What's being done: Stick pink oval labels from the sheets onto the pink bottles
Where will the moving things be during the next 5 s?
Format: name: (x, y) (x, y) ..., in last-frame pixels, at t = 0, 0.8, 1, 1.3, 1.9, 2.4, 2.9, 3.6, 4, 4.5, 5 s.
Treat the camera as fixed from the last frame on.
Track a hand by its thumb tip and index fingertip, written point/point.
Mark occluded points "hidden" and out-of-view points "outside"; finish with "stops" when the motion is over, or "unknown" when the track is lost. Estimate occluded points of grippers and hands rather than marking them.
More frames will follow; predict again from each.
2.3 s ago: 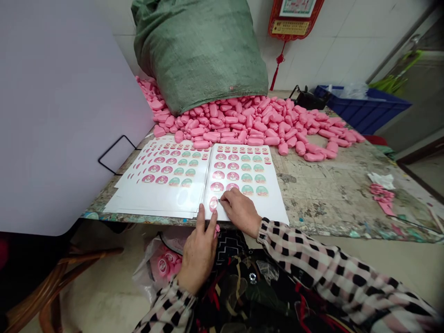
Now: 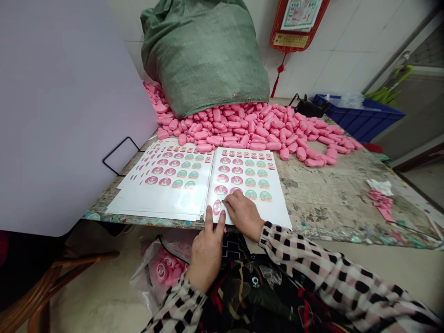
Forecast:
pink oval label: (217, 207) (217, 207) (217, 207) (217, 207) (217, 207) (217, 207) (217, 207) (217, 207) (217, 207) (217, 206) (241, 207)
right hand: (225, 202)/(226, 204) (227, 199)/(226, 201) (227, 201)/(227, 203) (227, 204)/(226, 205) (226, 203)/(227, 205) (223, 203)/(226, 205) (224, 202)/(227, 205) (221, 203)/(226, 205) (221, 205)/(225, 206) (219, 201)/(225, 200) (245, 203)/(248, 205)

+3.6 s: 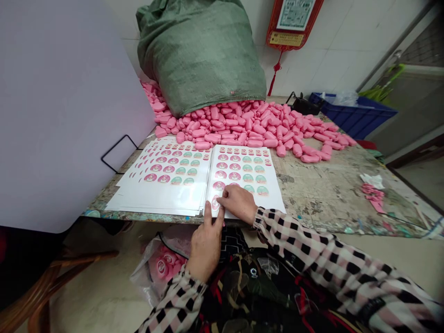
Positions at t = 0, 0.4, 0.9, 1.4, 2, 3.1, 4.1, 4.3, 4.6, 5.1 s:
pink oval label: (215, 203) (215, 202) (215, 200) (239, 201) (258, 188) (259, 195) (261, 202) (259, 204) (216, 232) (167, 264)
pink plastic bottle: hidden hidden hidden (221, 224) (231, 213) (256, 193) (258, 200) (258, 204) (265, 222) (167, 268)
small metal blade tool: hidden hidden hidden hidden hidden hidden hidden (285, 189) (276, 205) (261, 231)
left hand: (217, 228)/(222, 206) (217, 227)/(222, 206) (216, 228)/(222, 207) (216, 228)/(220, 207) (228, 192)/(238, 192) (252, 173)/(265, 179) (273, 216)/(266, 193) (269, 215)/(265, 204) (280, 228)/(271, 214) (171, 268)/(167, 265)
right hand: (220, 198)/(225, 200) (220, 200)/(224, 201) (218, 196)/(223, 195) (242, 197)/(246, 199) (263, 186)/(265, 190) (265, 192)/(265, 195) (269, 205)/(269, 208) (280, 195)/(280, 195) (264, 207)/(262, 202) (255, 233)/(252, 235)

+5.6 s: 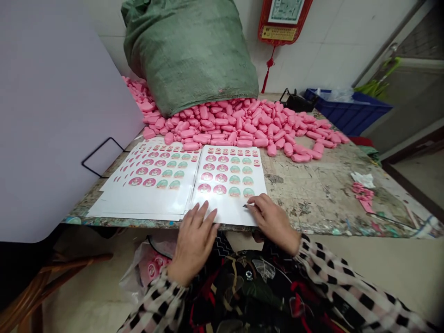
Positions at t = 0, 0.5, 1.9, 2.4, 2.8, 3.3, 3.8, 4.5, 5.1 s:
white sticker sheet: (229, 181) (229, 180) (159, 194) (157, 183) (155, 176) stops
pink plastic bottle: hidden hidden hidden (272, 146) (272, 146) (284, 160) (254, 231) (252, 169) (253, 170)
small metal blade tool: (248, 205) (237, 206) hidden hidden hidden hidden (268, 234) (267, 166) (262, 166)
left hand: (214, 228)/(215, 212) (224, 225)/(226, 210) (145, 226)/(145, 218) unknown
right hand: (252, 205)/(249, 205) (241, 206)/(241, 208) (242, 235)/(237, 234) (259, 220)/(251, 217) (278, 152)/(280, 154) (281, 160)/(286, 153) (256, 243)/(247, 217) (269, 167)/(266, 169) (264, 165)/(263, 167)

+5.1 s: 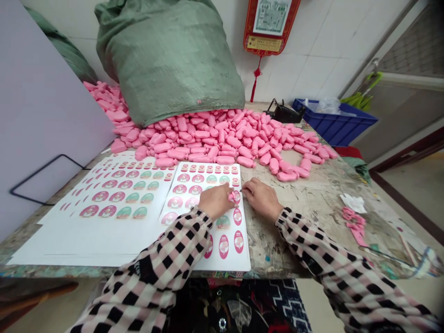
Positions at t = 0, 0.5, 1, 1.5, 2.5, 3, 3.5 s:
pink plastic bottle: (230, 197) (231, 197) (232, 197) (231, 197) (230, 194) (229, 195) (212, 219)
pink oval label: (237, 197) (237, 197) (237, 197) (237, 197) (237, 197) (244, 193) (225, 221)
left hand: (236, 205)/(233, 192) (237, 207)/(236, 195) (237, 206)/(236, 193) (237, 207)/(236, 193) (235, 209)/(236, 186) (236, 213)/(236, 186) (206, 191)/(225, 199)
right hand: (244, 189)/(244, 191) (245, 191)/(245, 192) (245, 195)/(245, 197) (244, 190)/(244, 192) (242, 194)/(245, 198) (252, 195)/(253, 197) (235, 221)/(240, 223)

